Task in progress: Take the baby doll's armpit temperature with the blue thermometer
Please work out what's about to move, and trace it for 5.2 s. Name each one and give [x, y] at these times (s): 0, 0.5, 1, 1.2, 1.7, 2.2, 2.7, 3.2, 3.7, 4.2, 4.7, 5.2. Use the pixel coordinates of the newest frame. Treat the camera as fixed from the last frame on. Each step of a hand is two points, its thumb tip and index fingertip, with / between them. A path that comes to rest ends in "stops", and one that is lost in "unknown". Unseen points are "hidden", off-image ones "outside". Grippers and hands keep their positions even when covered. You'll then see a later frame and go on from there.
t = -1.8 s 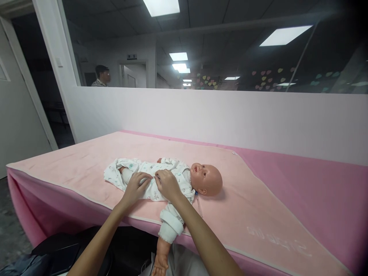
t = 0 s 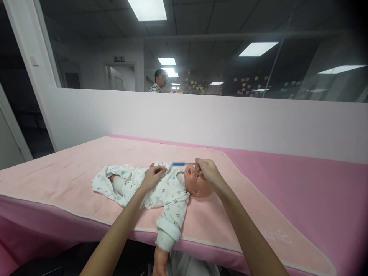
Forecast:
blue-tipped glass thermometer: [185, 164] [175, 174] [181, 180] [198, 198] [195, 199] stops
left hand: [164, 170]/[167, 170] [165, 170]/[167, 171] [165, 170]/[167, 171] [168, 169]/[170, 173] [173, 179]/[175, 178] [172, 175]/[174, 174] [172, 173]/[175, 174] [172, 173]/[175, 174] [172, 173]/[175, 174] [160, 180]/[167, 172] [157, 182]/[160, 175] [158, 181]/[159, 177]
right hand: [195, 159]/[201, 170] [191, 156]/[205, 168] [198, 166]/[208, 180] [211, 191]/[216, 207] [192, 197]/[196, 201] [173, 178]/[167, 170] [173, 177]/[168, 170] [171, 176]/[168, 171] [173, 176]/[169, 169] [176, 176]/[170, 169] [172, 178]/[166, 172] [159, 183]/[156, 181]

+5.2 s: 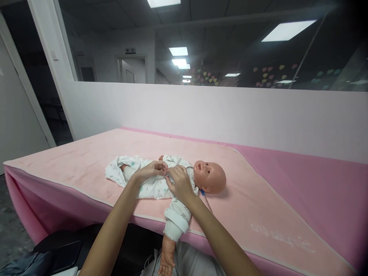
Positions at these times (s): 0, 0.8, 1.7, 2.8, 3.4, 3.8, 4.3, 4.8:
left hand: [167, 174]/[168, 171] [167, 173]/[164, 169] [157, 167]/[159, 171] [154, 177]/[157, 176] stops

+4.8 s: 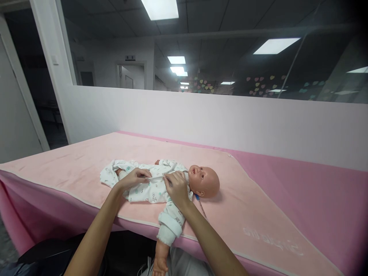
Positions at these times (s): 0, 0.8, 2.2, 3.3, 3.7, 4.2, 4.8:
left hand: [149, 181]/[151, 180] [149, 181]/[151, 180] [150, 176]/[153, 170] [151, 183]/[149, 180] [149, 178]/[148, 181] [150, 183]/[152, 181] [147, 178]/[149, 179]

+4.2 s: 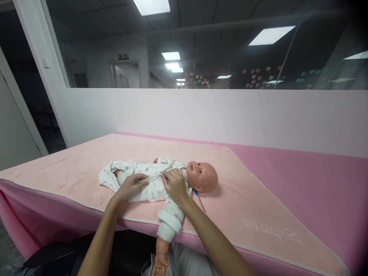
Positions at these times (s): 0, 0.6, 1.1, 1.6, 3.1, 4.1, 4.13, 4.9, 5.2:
blue-tipped glass thermometer: [200, 199] [200, 199] [200, 199] [200, 199] [200, 199] [200, 199] [200, 199] [199, 199] [189, 175]
left hand: [148, 182]/[150, 180] [145, 177]/[148, 178] [149, 183]/[150, 179] [149, 182]/[151, 178] [145, 180]/[148, 177] [150, 166]/[151, 166] [153, 163]/[154, 162] [175, 171]/[180, 165] [171, 159]/[172, 154]
right hand: [163, 175]/[162, 176] [163, 175]/[162, 176] [163, 175]/[162, 176] [163, 175]/[162, 176] [163, 175]/[162, 177] [164, 175]/[162, 177] [164, 175]/[162, 177] [210, 208]/[204, 203] [200, 179]/[195, 179]

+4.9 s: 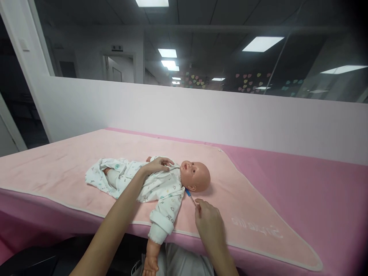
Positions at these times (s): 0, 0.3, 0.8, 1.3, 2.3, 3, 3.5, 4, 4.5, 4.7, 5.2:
blue-tipped glass thermometer: [192, 199] [184, 176] hidden hidden hidden hidden hidden hidden hidden hidden hidden
left hand: [169, 170]/[174, 164] [166, 158]/[166, 153] [160, 158]/[163, 155] [162, 160]/[164, 158] [161, 164]/[161, 160] stops
right hand: [202, 207]/[197, 202] [194, 180]/[189, 179] [171, 164]/[166, 162] [170, 165]/[165, 162] [202, 164]/[192, 166] [195, 166]/[193, 162] [195, 164]/[195, 161] [199, 163]/[200, 156] [199, 163]/[202, 156] [201, 163]/[211, 153] [199, 162]/[197, 161]

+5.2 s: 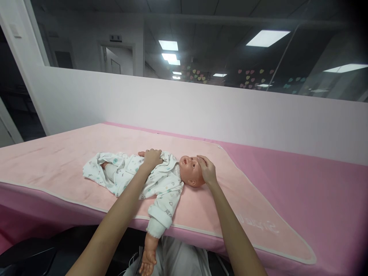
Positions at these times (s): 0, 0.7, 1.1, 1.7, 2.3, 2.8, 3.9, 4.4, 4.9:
blue-tipped glass thermometer: hidden hidden hidden hidden hidden [178, 155] [170, 145] [192, 194] [185, 194]
left hand: [160, 159]/[160, 155] [160, 159]/[161, 154] [161, 155]/[159, 147] [171, 168]/[176, 160] [165, 150]/[163, 147] [168, 154]/[169, 153] [170, 167]/[173, 165] [171, 166]/[173, 163] [171, 166]/[173, 162]
right hand: [199, 158]/[196, 157] [199, 158]/[197, 156] [199, 158]/[197, 155] [199, 158]/[197, 156] [170, 159]/[167, 160] [194, 150]/[192, 150] [186, 149]/[186, 148] [203, 208]/[206, 205] [188, 203]/[185, 206]

